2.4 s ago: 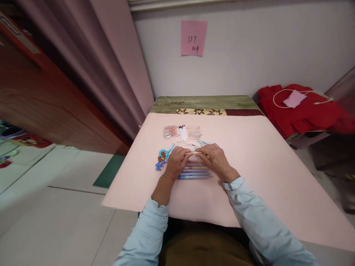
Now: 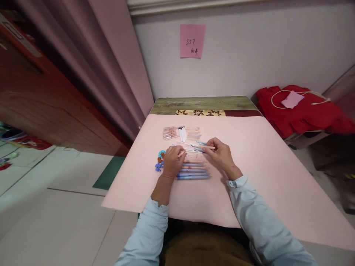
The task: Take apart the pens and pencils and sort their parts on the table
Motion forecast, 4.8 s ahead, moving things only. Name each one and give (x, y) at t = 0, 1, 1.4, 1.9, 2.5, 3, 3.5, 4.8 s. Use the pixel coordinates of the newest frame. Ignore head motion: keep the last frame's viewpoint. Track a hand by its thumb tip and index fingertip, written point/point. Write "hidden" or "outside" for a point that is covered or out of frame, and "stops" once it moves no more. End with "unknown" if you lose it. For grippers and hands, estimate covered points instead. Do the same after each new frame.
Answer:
peach pen barrel: (192, 161) (192, 161) (189, 160) (192, 154) (194, 154) (195, 154) (200, 153) (204, 150)
left hand: (186, 152)/(185, 151) (180, 149)/(180, 149) (179, 150)/(178, 150) (182, 150)/(184, 148) (191, 157)/(192, 155) (192, 156)/(193, 158) (192, 156)/(193, 156) (190, 155)/(190, 154)
right hand: (205, 148)/(207, 147) (209, 148)/(208, 148) (198, 161)/(197, 160) (201, 155)/(200, 155) (197, 155)/(197, 159) (197, 155)/(196, 154) (199, 154)/(199, 154) (203, 151)/(204, 151)

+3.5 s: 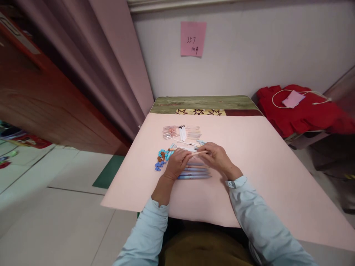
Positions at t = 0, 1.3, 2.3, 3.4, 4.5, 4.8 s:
peach pen barrel: (200, 153) (204, 150) (215, 143) (206, 146) stops
blue pen barrel: (193, 164) (193, 164) (193, 164) (189, 162) (193, 155) (193, 155)
peach pen cap with brown end: hidden (186, 154) (180, 150) (177, 154) hidden hidden
left hand: (192, 156)/(193, 155) (190, 155)/(190, 154) (187, 152)/(184, 155) (181, 152)/(183, 152) (191, 156)/(192, 154) (191, 156)/(193, 155)
right hand: (199, 153)/(199, 153) (203, 151)/(205, 150) (214, 142)/(214, 143) (198, 162)/(199, 161) (197, 155)/(199, 161) (196, 155)/(199, 160)

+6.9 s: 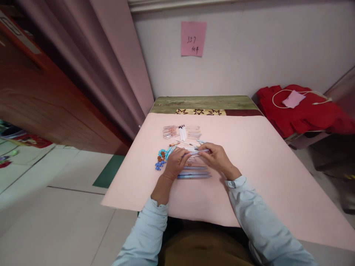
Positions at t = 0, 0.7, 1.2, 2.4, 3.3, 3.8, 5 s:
blue pen barrel: (200, 151) (204, 150) (208, 146) (208, 150) (197, 152) (200, 147) (195, 151)
left hand: (191, 155)/(191, 155) (189, 154)/(189, 155) (187, 154)/(188, 153) (186, 152)/(183, 147) (188, 154)/(185, 144) (186, 152)/(180, 141) (172, 147)/(173, 144)
right hand: (199, 152)/(199, 153) (201, 151)/(201, 152) (205, 149)/(205, 148) (207, 151)/(205, 150) (194, 155)/(191, 141) (196, 150)/(195, 148) (194, 153)/(194, 151)

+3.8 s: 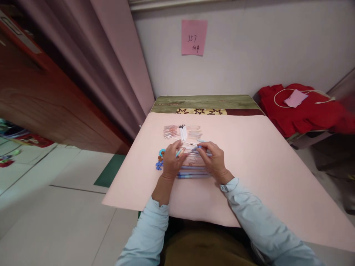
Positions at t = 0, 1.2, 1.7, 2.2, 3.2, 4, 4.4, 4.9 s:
blue pen barrel: (201, 147) (196, 151) (194, 154) hidden hidden (193, 155) stops
left hand: (186, 152)/(181, 141) (173, 146)/(174, 144) (176, 138)/(175, 142) (192, 141)/(189, 146) unknown
right hand: (197, 149)/(196, 147) (195, 152)/(195, 150) (196, 150)/(196, 150) (193, 153)/(194, 153) (193, 157)/(190, 151) (194, 151)/(194, 147) (196, 148)/(196, 147) (185, 140)/(184, 143)

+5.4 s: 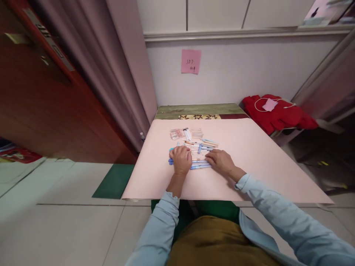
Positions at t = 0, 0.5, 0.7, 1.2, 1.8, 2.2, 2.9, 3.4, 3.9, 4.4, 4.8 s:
peach pen barrel: (200, 160) (199, 150) (198, 145) (199, 140) (199, 142) (200, 143) (204, 144) (205, 144) (210, 141) stops
peach pen cap with brown end: hidden (192, 150) (192, 144) (194, 138) (190, 139) stops
left hand: (189, 152)/(190, 152) (196, 152)/(196, 147) (198, 145)/(197, 143) (200, 139)/(195, 133) (198, 139)/(198, 140) (199, 139)/(199, 142) (199, 140)/(199, 142) (197, 139)/(196, 142) (194, 143)/(192, 148) (188, 147)/(189, 147) (191, 149)/(189, 150)
right hand: (207, 158)/(207, 159) (209, 150)/(208, 150) (207, 143)/(203, 143) (205, 140)/(202, 143) (201, 143)/(200, 147) (203, 142)/(202, 149) (202, 146)/(205, 147) (205, 145)/(207, 145) (209, 142)/(209, 141) (224, 129)/(223, 134) (206, 143)/(209, 144)

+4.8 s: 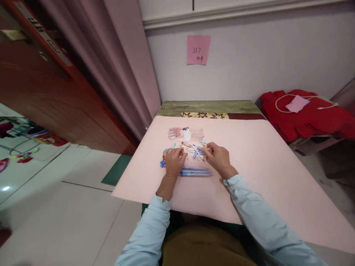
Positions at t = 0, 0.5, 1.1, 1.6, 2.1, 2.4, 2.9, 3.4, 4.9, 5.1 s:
blue pen barrel: (195, 168) (192, 168) (190, 148) (193, 149) (198, 152) (199, 152) (201, 153) (202, 154) (206, 145) (205, 145)
blue pen cap: hidden hidden (183, 145) (186, 145) (184, 146) (184, 146) (185, 147) (185, 147) (185, 151) (186, 154)
left hand: (185, 153)/(184, 154) (186, 153)/(185, 154) (190, 148)/(183, 139) (195, 150)/(196, 148) (192, 146)/(190, 152) (193, 146)/(191, 152) (194, 147)/(191, 153) (193, 147)/(191, 153) (186, 155)/(185, 154) (186, 156)/(184, 154)
right hand: (203, 149)/(207, 150) (201, 168)/(200, 168) (200, 151)/(198, 150) (201, 151)/(201, 162) (198, 155)/(200, 157) (199, 156)/(202, 157) (199, 156)/(203, 156) (199, 156)/(203, 158) (206, 147)/(212, 153) (203, 152)/(206, 152)

